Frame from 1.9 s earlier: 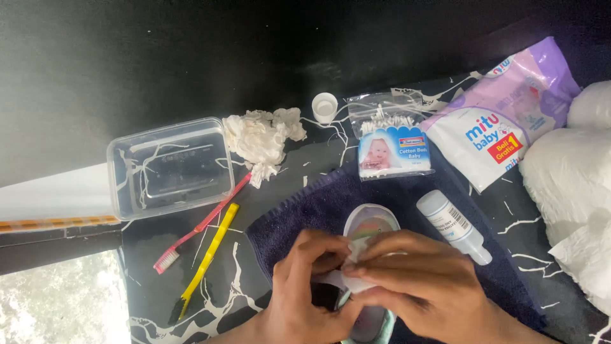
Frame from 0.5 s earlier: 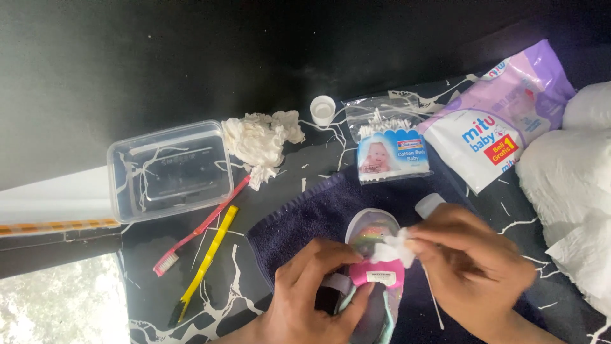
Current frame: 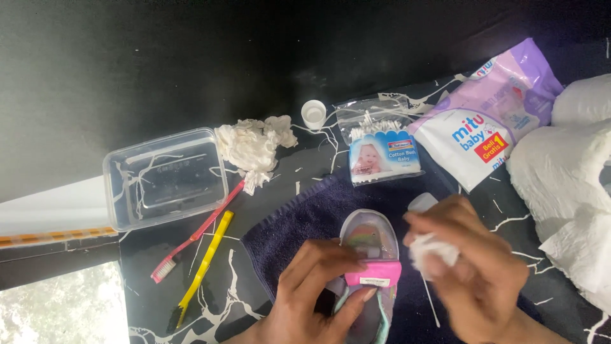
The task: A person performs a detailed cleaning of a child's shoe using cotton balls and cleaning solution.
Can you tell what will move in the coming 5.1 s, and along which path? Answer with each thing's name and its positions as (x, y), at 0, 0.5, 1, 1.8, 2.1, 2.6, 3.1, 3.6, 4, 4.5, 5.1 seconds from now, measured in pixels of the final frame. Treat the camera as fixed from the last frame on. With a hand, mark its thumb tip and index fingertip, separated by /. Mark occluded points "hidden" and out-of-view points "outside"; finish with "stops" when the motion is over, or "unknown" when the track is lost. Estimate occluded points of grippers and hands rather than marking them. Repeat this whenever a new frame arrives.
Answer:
pastel rainbow child's sneaker: (368, 277) (362, 279) (361, 277) (365, 284) (365, 285) (371, 280) (371, 279) (371, 280) (370, 282) (350, 272) (350, 274)
small white cleaning wipe: (432, 252) (371, 283) (348, 282) (362, 287) (392, 287) (401, 282) (409, 277) (446, 243) (433, 267) (372, 311) (368, 302)
left hand: (371, 290)/(362, 266) (367, 288)/(354, 259) (367, 285)/(356, 258) (365, 281)/(369, 265) (358, 289)/(365, 259) (377, 294)/(364, 270) (380, 295)/(359, 273) (380, 292)/(370, 273) (373, 307)/(385, 285) (361, 288)/(355, 286) (356, 292)/(346, 283)
right hand: (429, 261)/(409, 219) (356, 284)/(356, 278) (361, 271)/(356, 274) (370, 291)/(361, 283) (370, 286)/(381, 292) (385, 276)/(369, 271) (414, 269)/(378, 259) (455, 243)/(412, 210) (411, 267)/(417, 241) outside/(369, 288) (377, 307)/(363, 288)

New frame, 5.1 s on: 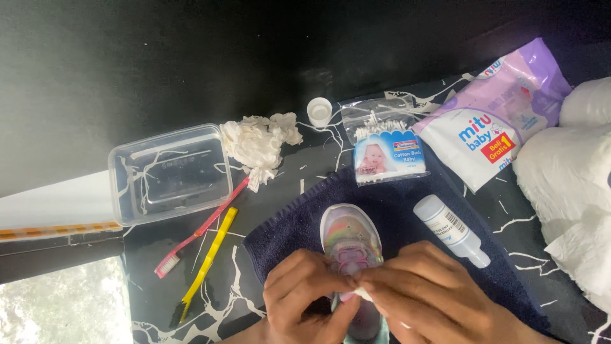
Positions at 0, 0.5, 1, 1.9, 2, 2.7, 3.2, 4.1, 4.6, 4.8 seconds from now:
small white cleaning wipe: (372, 299) (415, 294) (396, 304) (384, 290) (426, 277) (401, 270) (396, 284) (386, 301) (395, 286) (384, 286)
left hand: (361, 289)/(351, 280) (364, 277)/(362, 271) (367, 289)/(366, 282) (364, 284)/(367, 280) (367, 287)/(369, 280) (363, 290)/(373, 280) (368, 287)/(369, 281) (359, 276)/(373, 287) (364, 277)/(371, 284) (360, 286)/(367, 288)
right hand: (381, 304)/(368, 285) (397, 287)/(411, 266) (387, 329)/(366, 286) (384, 312)/(389, 304) (412, 264)/(418, 261) (393, 273)/(398, 272) (388, 300)/(387, 299) (392, 288)/(411, 310) (405, 301)/(390, 287) (379, 286)/(381, 289)

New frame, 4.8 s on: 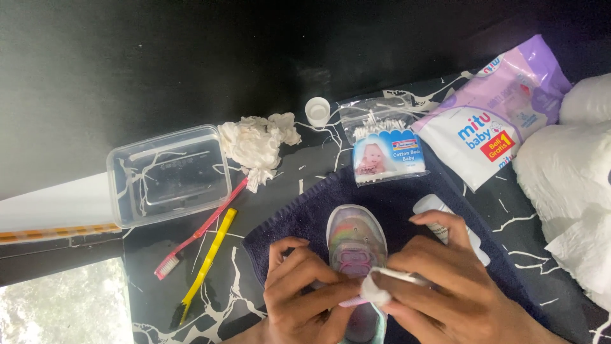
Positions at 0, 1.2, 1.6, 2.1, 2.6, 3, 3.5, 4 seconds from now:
small white cleaning wipe: (383, 286) (390, 289) (397, 277) (396, 279) (389, 295) (405, 297) (383, 286) (380, 289)
left hand: (359, 286)/(366, 288) (362, 284)/(365, 284) (364, 279)/(369, 287) (367, 292)/(366, 284) (362, 283)/(352, 271) (358, 284)/(356, 280) (359, 291)/(360, 284) (358, 283)/(362, 282)
right hand: (378, 286)/(381, 289) (361, 304)/(377, 298) (381, 291)/(374, 293) (384, 288)/(377, 291) (387, 306)/(387, 298) (409, 312)/(395, 302) (394, 279)/(385, 285) (378, 293)/(391, 308)

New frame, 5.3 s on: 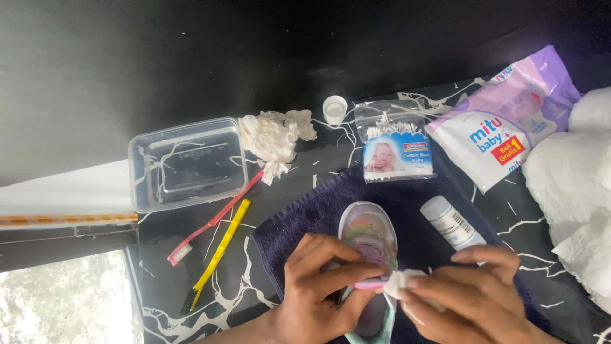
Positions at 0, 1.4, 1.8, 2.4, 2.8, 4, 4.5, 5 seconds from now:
pastel rainbow child's sneaker: (368, 269) (370, 264) (372, 266) (373, 285) (370, 270) stops
small white cleaning wipe: (405, 285) (440, 286) (416, 279) (438, 273) (443, 273) (401, 272) (395, 270) (384, 289)
left hand: (382, 277)/(384, 270) (386, 291)/(406, 300) (352, 296)/(365, 306) (354, 317)/(352, 316) (340, 288)/(337, 307) (337, 275)/(355, 294) (337, 275)/(353, 295) (344, 273)/(358, 295)
right hand: (407, 292)/(402, 299) (451, 291)/(424, 267) (404, 273)/(411, 258) (432, 260)/(427, 280) (425, 266)/(409, 267) (386, 271)/(386, 279) (399, 272)/(399, 255) (391, 281)/(381, 279)

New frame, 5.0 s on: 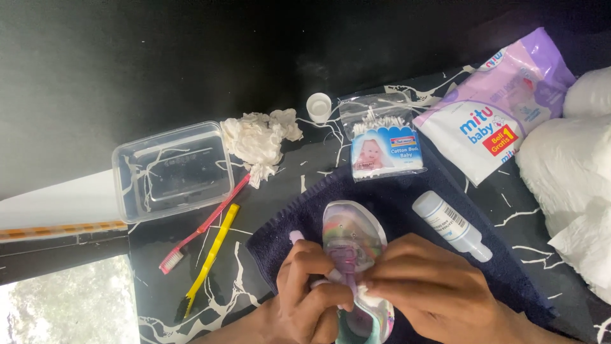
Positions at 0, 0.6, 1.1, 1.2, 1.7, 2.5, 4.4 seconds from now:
pastel rainbow child's sneaker: (358, 271) (358, 270) (358, 270) (358, 270) (360, 272) (367, 300) (372, 312)
small white cleaning wipe: (370, 294) (388, 280) (407, 246) (415, 240) (427, 239) (422, 240) (425, 292)
left hand: (332, 278)/(346, 300) (330, 282)/(348, 296) (328, 281)/(347, 297) (329, 280)/(346, 299) (328, 281)/(344, 308) (333, 341)/(344, 335) (330, 335)/(338, 339)
right hand: (377, 286)/(368, 285) (386, 268)/(377, 267) (413, 233)/(406, 227) (425, 228)/(421, 209) (430, 250)/(428, 239) (439, 257)/(418, 246) (412, 301)/(342, 258)

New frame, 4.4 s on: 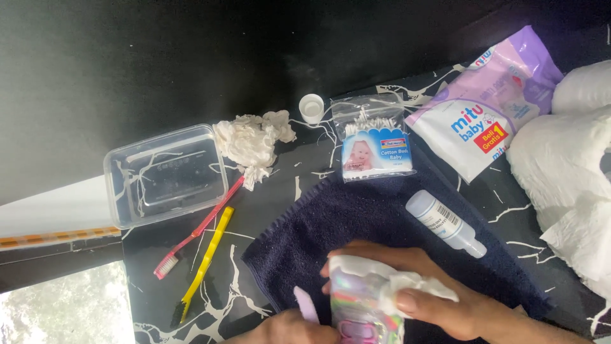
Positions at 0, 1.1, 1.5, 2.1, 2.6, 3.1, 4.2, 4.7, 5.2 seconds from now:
pastel rainbow child's sneaker: (365, 312) (364, 306) (363, 309) (367, 296) (382, 228) (365, 239) (360, 260) (342, 266) (321, 257)
small white cleaning wipe: (412, 290) (418, 292) (422, 295) (418, 274) (437, 257) (423, 257) (537, 217) (425, 251) (387, 289)
left hand: (325, 335)/(333, 340) (309, 340)/(328, 334) (327, 338)/(324, 343) (337, 339)/(331, 336) (383, 329)/(342, 278) (332, 278)/(370, 251) (314, 280)/(306, 274) (280, 264)/(309, 298) (273, 270)/(276, 305)
right hand: (398, 299)/(332, 258) (407, 297)/(341, 249) (396, 294)/(336, 253) (408, 275)/(350, 241) (443, 263)/(451, 169) (397, 262)/(405, 198) (516, 218)/(483, 193) (431, 300)/(402, 264) (363, 315)/(392, 298)

